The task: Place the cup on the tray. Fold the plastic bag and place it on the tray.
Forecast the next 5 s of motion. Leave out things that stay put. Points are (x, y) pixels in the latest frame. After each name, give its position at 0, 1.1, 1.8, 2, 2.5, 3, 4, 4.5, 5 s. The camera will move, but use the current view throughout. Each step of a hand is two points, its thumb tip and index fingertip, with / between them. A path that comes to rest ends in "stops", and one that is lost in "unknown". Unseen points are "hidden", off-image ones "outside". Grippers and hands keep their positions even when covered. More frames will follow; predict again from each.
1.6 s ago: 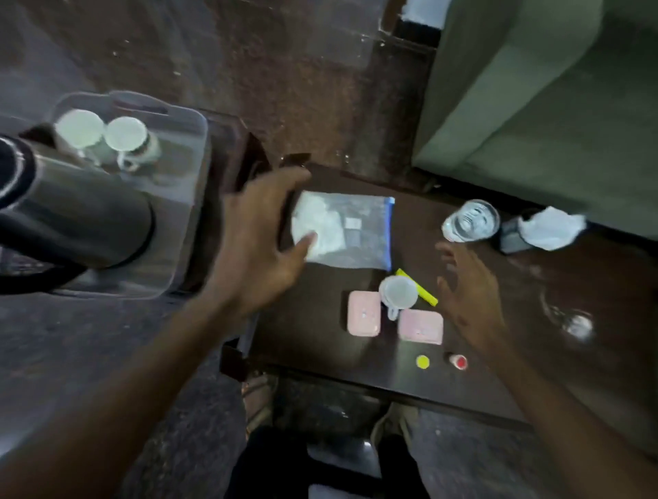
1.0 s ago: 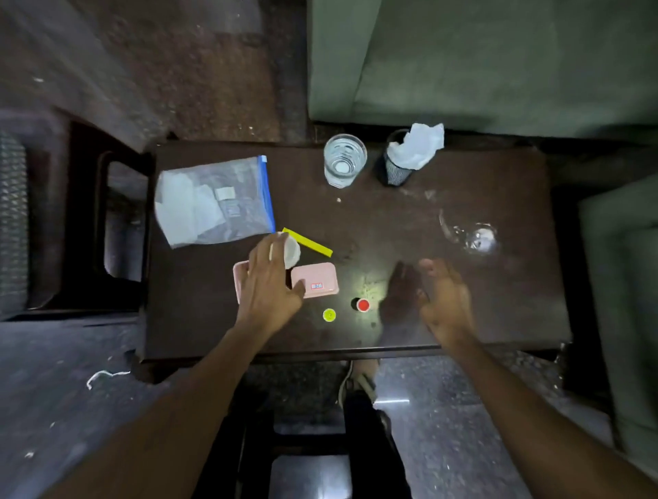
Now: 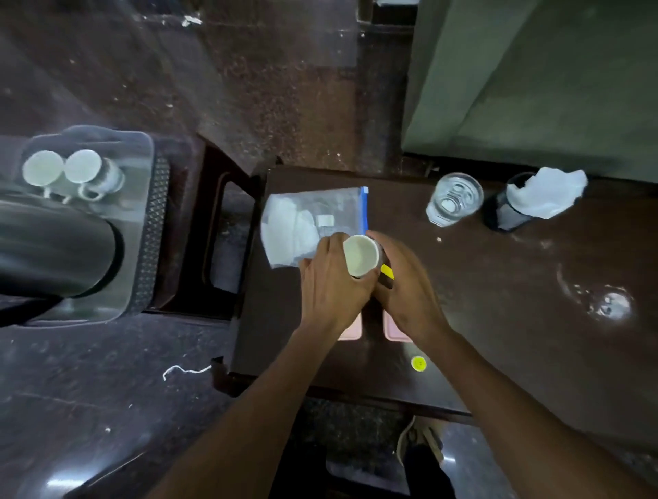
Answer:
white cup: (360, 256) (103, 152) (126, 168) (124, 167) (120, 165) (118, 166) (125, 167) stops
left hand: (378, 261)/(353, 243) (97, 160)/(80, 149) (123, 179)/(120, 170) (119, 177)/(119, 169) (115, 178)/(125, 174) (121, 179)/(124, 176) (289, 310)/(259, 263) (355, 358)/(327, 294) (389, 348)/(393, 288)
right hand: (366, 278)/(370, 239) (90, 167)/(91, 143) (129, 166)/(124, 152) (126, 169)/(122, 149) (129, 165)/(120, 142) (129, 168)/(119, 147) (318, 278)/(329, 229) (432, 336)/(446, 288) (420, 354)/(431, 303)

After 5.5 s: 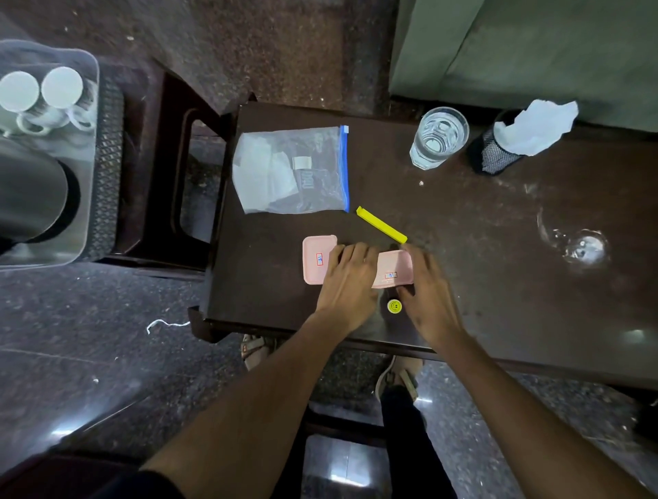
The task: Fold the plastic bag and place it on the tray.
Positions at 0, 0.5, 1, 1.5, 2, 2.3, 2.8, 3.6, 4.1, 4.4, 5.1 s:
clear zip bag with blue seal: (291, 170) (291, 170) (291, 170) (293, 173) (290, 174) (295, 173) (301, 172) (306, 175) (296, 168) (296, 167) (300, 185)
pink lidded box: (393, 269) (388, 268) (378, 269) stops
left hand: (370, 286)/(375, 255) (387, 296)/(363, 271) (301, 243)/(278, 208) (277, 161)/(255, 126) (249, 157)/(230, 132) (227, 157)/(233, 169) (237, 155)/(238, 155) (253, 164)/(248, 180) (270, 204)/(286, 227) (235, 148)/(230, 168) (247, 158)/(251, 151)
right hand: (404, 288)/(404, 248) (394, 296)/(404, 252) (404, 266)/(416, 228) (300, 161)/(310, 127) (306, 163)/(320, 124) (337, 159)/(355, 152) (340, 153)/(347, 158) (338, 161)/(352, 162) (319, 136)/(337, 109) (333, 147)/(345, 145) (330, 169)/(323, 158)

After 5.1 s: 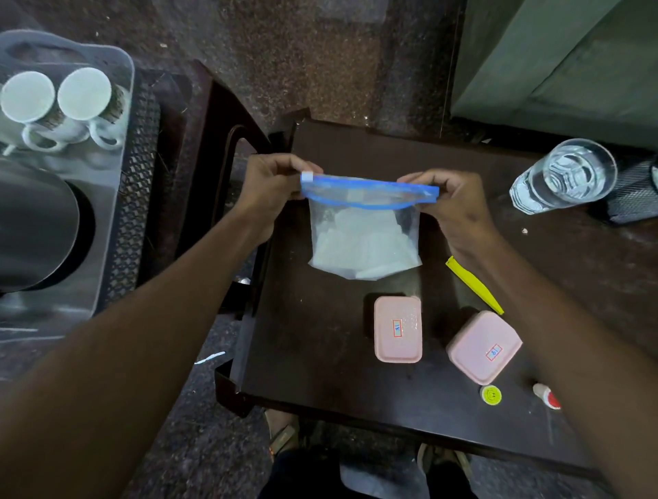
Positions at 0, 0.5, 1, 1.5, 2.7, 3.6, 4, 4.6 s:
clear zip bag with blue seal: (366, 224) (370, 231) (366, 233) (361, 245) (353, 254) (345, 259) (353, 257) (356, 251)
left hand: (306, 190)/(313, 183) (332, 218)/(325, 201) (327, 216)/(323, 207) (332, 239)/(332, 221) (299, 271)/(312, 260) (324, 297)/(322, 257) (325, 303)/(325, 260) (309, 272)/(297, 227)
right hand: (412, 209)/(408, 196) (434, 223)/(401, 214) (385, 225)/(384, 190) (379, 237)/(380, 214) (411, 252)/(388, 245) (385, 264)/(356, 243) (406, 253)/(377, 231) (387, 250)/(395, 230)

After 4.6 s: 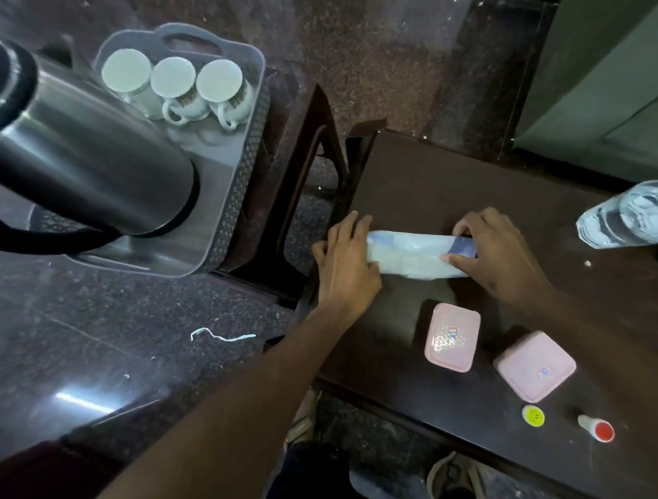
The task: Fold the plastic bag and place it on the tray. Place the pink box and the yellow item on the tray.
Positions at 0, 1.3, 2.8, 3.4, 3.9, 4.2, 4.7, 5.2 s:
clear zip bag with blue seal: (417, 255) (186, 192) (204, 198) stops
pink lidded box: (452, 336) (452, 336) (452, 336) (452, 336) (454, 337) (428, 325) (294, 253) (178, 221)
pink lidded box: (536, 366) (536, 366) (536, 366) (536, 366) (533, 364) (521, 352) (402, 239) (177, 125)
left hand: (371, 267)/(368, 223) (153, 235)/(150, 230) (483, 376)/(468, 281) (445, 384)/(473, 304) (434, 381)/(465, 308) (410, 369)/(435, 293) (294, 294)/(269, 198) (189, 247)/(138, 178)
right hand: (448, 259)/(459, 241) (210, 131)/(197, 136) (572, 327)/(572, 304) (513, 403)/(570, 352) (508, 394)/(563, 344) (498, 383)/(549, 330) (387, 283)/(432, 201) (188, 180)/(193, 66)

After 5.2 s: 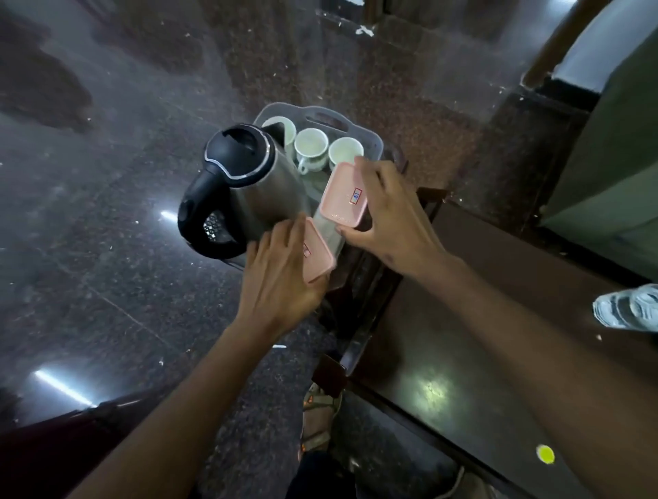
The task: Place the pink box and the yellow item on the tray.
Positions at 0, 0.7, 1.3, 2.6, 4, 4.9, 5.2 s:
pink lidded box: (344, 194) (330, 198) (330, 200) (328, 208) stops
long yellow clip: (553, 363) (553, 363) (553, 363) (553, 363) (553, 363) (552, 378) (556, 377)
left hand: (327, 274)/(300, 219) (299, 281)/(309, 216) (292, 275)/(324, 224) (294, 276)/(322, 223) (545, 399)/(582, 354) (540, 371)/(557, 368) (550, 374)/(557, 367)
right hand: (339, 229)/(362, 159) (325, 228)/(337, 168) (343, 207)/(311, 172) (317, 225)/(331, 196) outside (586, 473)/(599, 455) (590, 472)/(594, 459)

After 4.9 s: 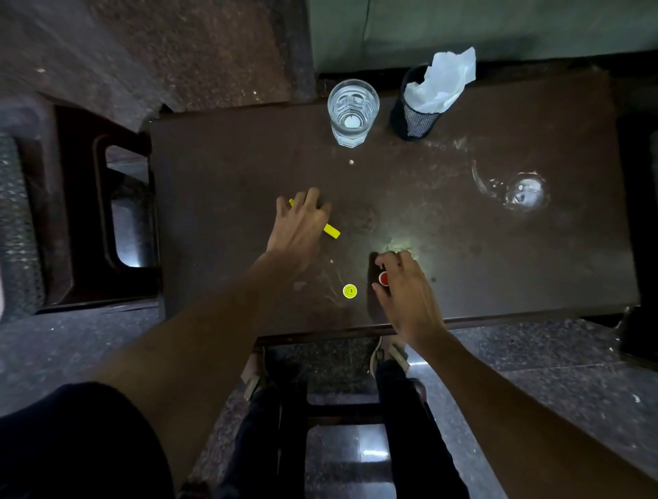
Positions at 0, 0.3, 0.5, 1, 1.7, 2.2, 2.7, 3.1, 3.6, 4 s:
long yellow clip: (325, 226) (325, 224) (319, 225) (309, 277) (227, 268) outside outside outside outside outside
small yellow-capped bottle: (350, 291) (350, 291) (350, 291) (349, 291) (322, 286) (45, 224) outside outside outside hidden
small red-capped bottle: (385, 279) (383, 278) (369, 285) (357, 288) (330, 284) (42, 216) hidden hidden hidden outside
left hand: (303, 230)/(320, 216) (312, 227)/(316, 217) (313, 230)/(311, 226) (312, 270)/(306, 268) (224, 276)/(227, 266) outside outside outside outside outside
right hand: (377, 285)/(379, 265) (379, 282)/(379, 270) (370, 287)/(366, 275) (361, 294)/(353, 280) (322, 294)/(326, 285) (54, 232)/(41, 216) outside outside outside outside

